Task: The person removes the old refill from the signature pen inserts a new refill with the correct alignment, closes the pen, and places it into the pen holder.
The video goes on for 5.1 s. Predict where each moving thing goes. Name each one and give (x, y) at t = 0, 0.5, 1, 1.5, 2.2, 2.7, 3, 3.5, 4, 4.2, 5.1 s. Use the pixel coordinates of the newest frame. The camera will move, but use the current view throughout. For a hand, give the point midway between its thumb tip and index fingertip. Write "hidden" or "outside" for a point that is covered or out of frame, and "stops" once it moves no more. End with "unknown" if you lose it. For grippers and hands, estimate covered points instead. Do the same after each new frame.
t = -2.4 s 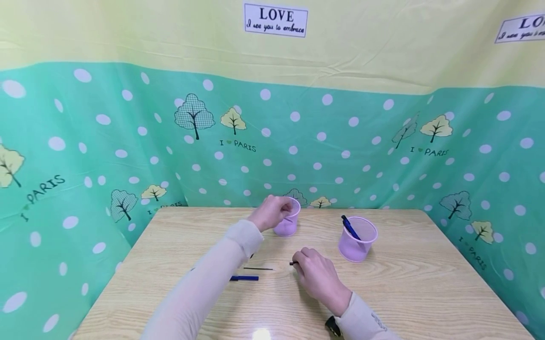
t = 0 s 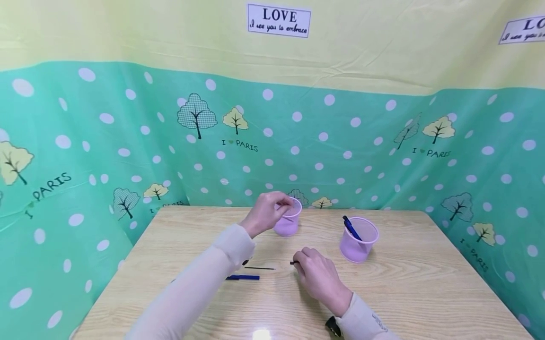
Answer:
thin pen refill: (290, 207) (289, 208) (290, 218) (289, 231) (286, 237) (283, 243) (281, 244) (279, 251) (276, 254) (276, 257) (277, 259)
left hand: (289, 207) (287, 207) (288, 219) (289, 231) (284, 238) (279, 246) (277, 247) (274, 252) (270, 256) (270, 257) (270, 261)

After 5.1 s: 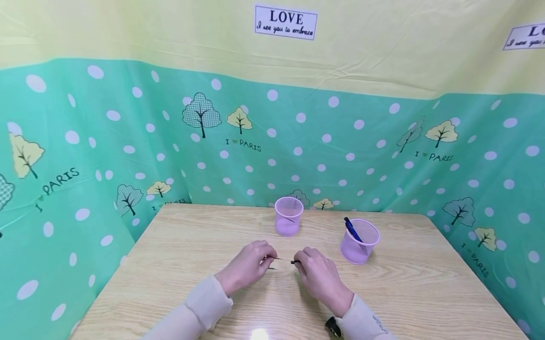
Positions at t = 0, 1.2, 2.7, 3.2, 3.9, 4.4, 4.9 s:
left hand: (272, 261) (273, 267) (277, 268) stops

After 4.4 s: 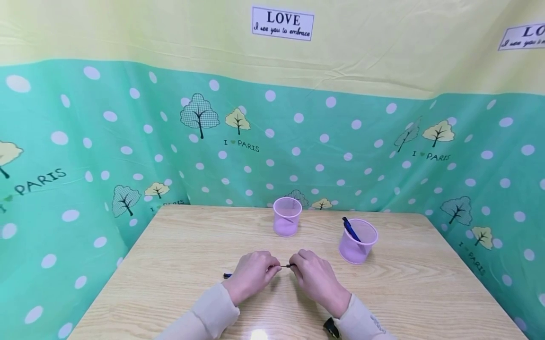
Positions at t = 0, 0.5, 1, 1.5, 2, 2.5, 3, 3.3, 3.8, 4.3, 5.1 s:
blue pen barrel: (227, 276) (227, 276) (227, 276) (227, 276) (227, 276) (227, 276) (227, 276) (227, 276) (227, 276) (227, 276) (252, 276)
left hand: (278, 270) (277, 271) (276, 271) (277, 271) (278, 270) (278, 270) (278, 270) (277, 271) (268, 272) (253, 273) (247, 280)

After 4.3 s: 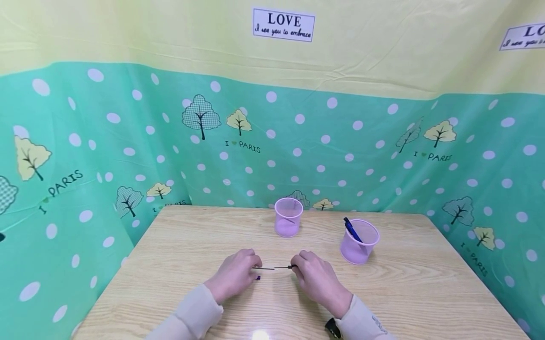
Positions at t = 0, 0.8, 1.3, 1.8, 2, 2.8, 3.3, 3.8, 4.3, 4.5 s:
blue pen barrel: (256, 278) (254, 277) (254, 278) (255, 278) (255, 277) (258, 272) (261, 270) (262, 270) (267, 270) (268, 269)
left hand: (255, 274) (248, 280) (246, 282) (246, 281) (246, 279) (250, 273) (253, 273) (254, 273) (259, 273) (261, 273)

